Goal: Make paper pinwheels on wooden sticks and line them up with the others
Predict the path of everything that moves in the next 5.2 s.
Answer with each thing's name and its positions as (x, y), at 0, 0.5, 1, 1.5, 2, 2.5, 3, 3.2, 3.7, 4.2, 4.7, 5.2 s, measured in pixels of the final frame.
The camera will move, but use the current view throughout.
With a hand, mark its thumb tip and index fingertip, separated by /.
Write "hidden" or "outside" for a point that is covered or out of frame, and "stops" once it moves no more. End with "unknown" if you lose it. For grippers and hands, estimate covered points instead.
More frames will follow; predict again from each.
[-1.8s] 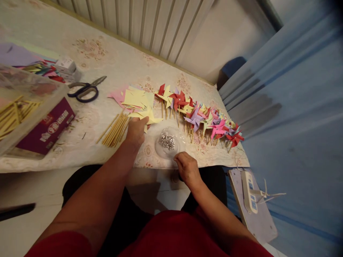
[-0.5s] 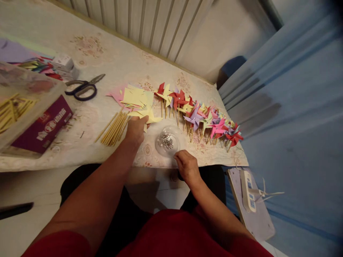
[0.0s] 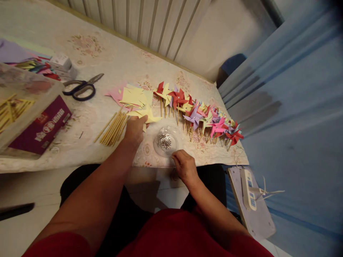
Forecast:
right hand: (174, 156)/(171, 159) (175, 158)/(170, 156) (172, 158)/(170, 161) (174, 159)/(171, 163) (173, 157)/(170, 160) (171, 153)/(169, 155) (175, 154)/(171, 149) (177, 153)/(173, 148) (177, 152)/(172, 151) (172, 153)/(168, 154) (176, 153)/(171, 150) (171, 154)/(168, 157)

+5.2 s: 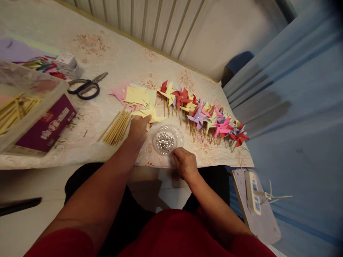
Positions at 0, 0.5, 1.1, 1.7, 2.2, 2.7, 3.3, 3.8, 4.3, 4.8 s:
right hand: (174, 154)/(171, 158) (174, 157)/(171, 158) (169, 139)/(163, 142) (169, 139)/(162, 140) (167, 139)/(160, 141) (183, 134)/(180, 134) (173, 154)/(172, 157) stops

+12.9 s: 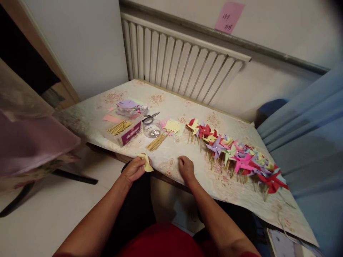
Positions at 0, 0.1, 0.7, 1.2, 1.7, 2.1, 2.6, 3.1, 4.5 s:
yellow folded paper pinwheel: (146, 162) (146, 161) (147, 161) (147, 160) (147, 161) (147, 162) (150, 163) (174, 175) (177, 181)
wooden stick: hidden hidden hidden (165, 140) (165, 144) (177, 157) (201, 170) (211, 188) (220, 185)
left hand: (147, 160)/(146, 159) (147, 160)/(146, 159) (146, 159)/(146, 158) (147, 159)/(147, 157) (146, 159)/(147, 158) (148, 160)/(148, 159) (152, 162)/(152, 160) (175, 174)/(175, 172) (178, 182)/(179, 180)
right hand: (181, 160)/(177, 159) (174, 157)/(170, 155) (161, 147)/(160, 146) (161, 147)/(160, 147) (158, 149)/(159, 149) (173, 158)/(171, 157) (202, 169)/(198, 167) (211, 174)/(209, 164) (219, 178)/(216, 180)

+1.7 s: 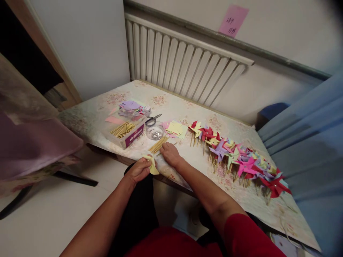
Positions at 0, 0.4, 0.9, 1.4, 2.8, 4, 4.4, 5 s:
yellow folded paper pinwheel: (152, 164) (152, 165) (155, 166) (179, 180) (183, 186) (211, 188) (208, 187) (205, 187)
wooden stick: (168, 147) (181, 160) (205, 174) (217, 193) (228, 192) (217, 188) (213, 187) (211, 189)
left hand: (152, 163)/(152, 161) (153, 164)/(153, 162) (157, 166)/(156, 163) (181, 179)/(181, 177) (185, 187)/(185, 185) (216, 187)/(208, 185) (212, 186)/(203, 181) (214, 187)/(202, 181)
right hand: (162, 152)/(162, 152) (177, 161)/(175, 160) (206, 173)/(202, 170) (217, 179)/(214, 168) (227, 184)/(224, 185) (218, 190)/(217, 186) (214, 191)/(215, 190) (212, 191)/(213, 190)

